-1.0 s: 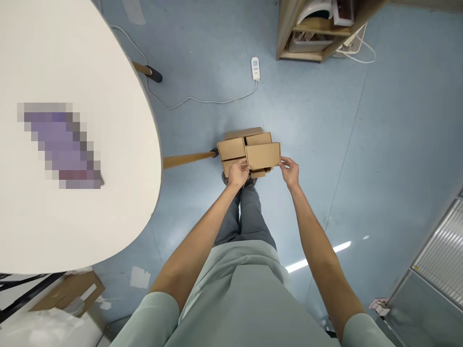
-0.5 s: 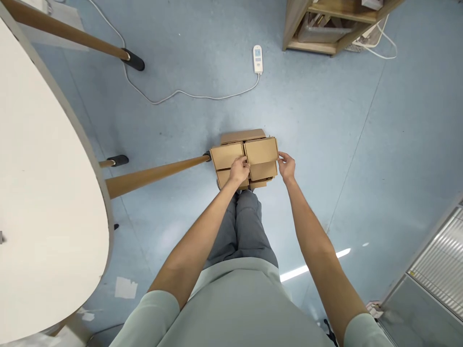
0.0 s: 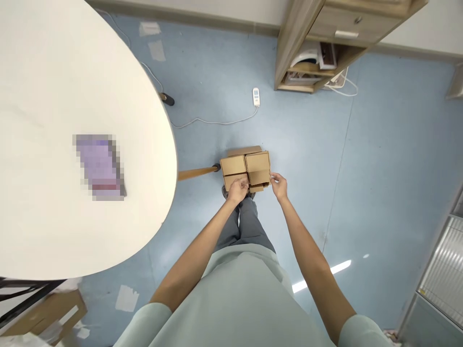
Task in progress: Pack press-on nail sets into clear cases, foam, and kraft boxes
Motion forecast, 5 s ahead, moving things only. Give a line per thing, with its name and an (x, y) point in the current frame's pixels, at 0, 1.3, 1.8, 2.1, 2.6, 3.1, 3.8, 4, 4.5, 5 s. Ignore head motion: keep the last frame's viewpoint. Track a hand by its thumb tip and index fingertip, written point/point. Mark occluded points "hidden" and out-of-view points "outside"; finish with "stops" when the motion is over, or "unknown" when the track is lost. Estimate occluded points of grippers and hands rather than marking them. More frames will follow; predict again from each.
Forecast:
left hand: (246, 186)/(249, 182) outside outside outside outside outside outside unknown
right hand: (271, 177)/(268, 174) outside outside outside outside unknown

